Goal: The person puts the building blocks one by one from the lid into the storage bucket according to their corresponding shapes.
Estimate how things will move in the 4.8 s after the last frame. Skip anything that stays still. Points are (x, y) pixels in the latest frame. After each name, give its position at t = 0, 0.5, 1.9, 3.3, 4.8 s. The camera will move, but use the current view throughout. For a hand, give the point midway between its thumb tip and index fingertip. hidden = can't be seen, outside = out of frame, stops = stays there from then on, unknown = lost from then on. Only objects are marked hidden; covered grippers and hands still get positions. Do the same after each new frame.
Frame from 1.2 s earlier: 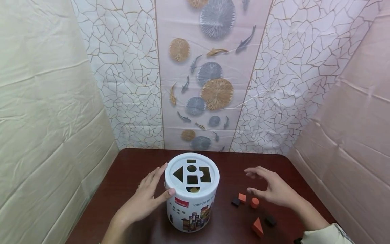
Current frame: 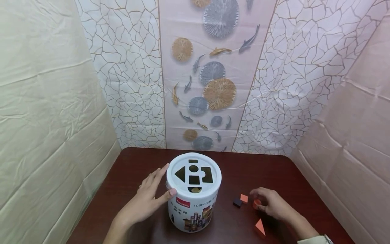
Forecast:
orange cylinder block: (257, 203) (259, 198) (244, 180) (223, 171) (197, 165)
right hand: (254, 200) (258, 194) (246, 174) (225, 166) (198, 160)

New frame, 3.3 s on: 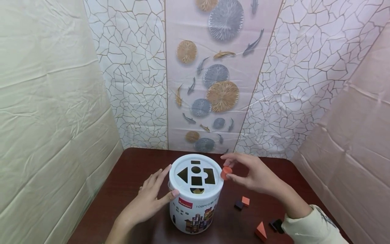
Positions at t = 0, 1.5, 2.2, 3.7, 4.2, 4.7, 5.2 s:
orange cylinder block: (226, 172) (200, 166) (196, 166) hidden hidden hidden hidden
right hand: (227, 167) (201, 161) (198, 163) (237, 177) (248, 184) (256, 196) (261, 226)

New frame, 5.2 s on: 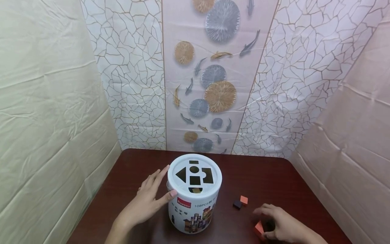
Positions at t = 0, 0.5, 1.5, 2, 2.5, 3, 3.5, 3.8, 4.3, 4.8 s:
orange triangular block: (260, 229) (259, 229) (253, 209) (249, 192) (237, 179) (226, 174) (217, 171) (209, 168) (199, 165) (193, 164)
right hand: (259, 224) (259, 229) (255, 207) (253, 189) (242, 177) (231, 171) (222, 168) (215, 166) (205, 163) (198, 163)

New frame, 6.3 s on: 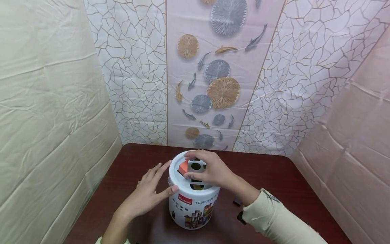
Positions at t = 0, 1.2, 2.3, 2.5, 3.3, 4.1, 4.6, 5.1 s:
orange square block: (246, 198) (246, 198) (246, 198) (246, 198) (246, 197) (250, 192) (248, 182) (242, 178)
right hand: (189, 167) (206, 165) (250, 176) (250, 181) (247, 196) (251, 190) (251, 181) (246, 177)

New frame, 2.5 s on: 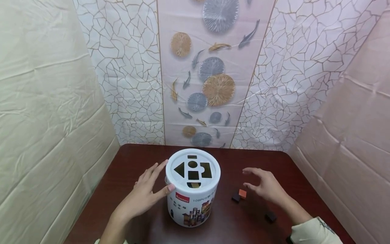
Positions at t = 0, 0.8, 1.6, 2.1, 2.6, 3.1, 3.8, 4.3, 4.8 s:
orange square block: (243, 194) (243, 194) (246, 188) (243, 179) (236, 175) (228, 172) (215, 171) (207, 171) (200, 170)
right hand: (247, 177) (244, 192) (248, 186) (247, 177) (241, 174) (234, 170) (220, 169) (213, 167) (206, 167)

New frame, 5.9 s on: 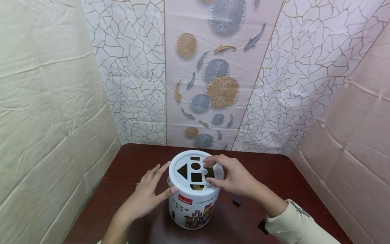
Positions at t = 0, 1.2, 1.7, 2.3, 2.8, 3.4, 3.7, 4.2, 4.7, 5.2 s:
dark purple rectangular block: (274, 221) (274, 221) (274, 217) (274, 207) (266, 197) (260, 189) (255, 185) (246, 182) (235, 179) (221, 176)
right hand: (209, 171) (264, 201) (272, 213) (271, 203) (265, 195) (259, 187) (255, 185) (246, 181) (234, 177) (222, 174)

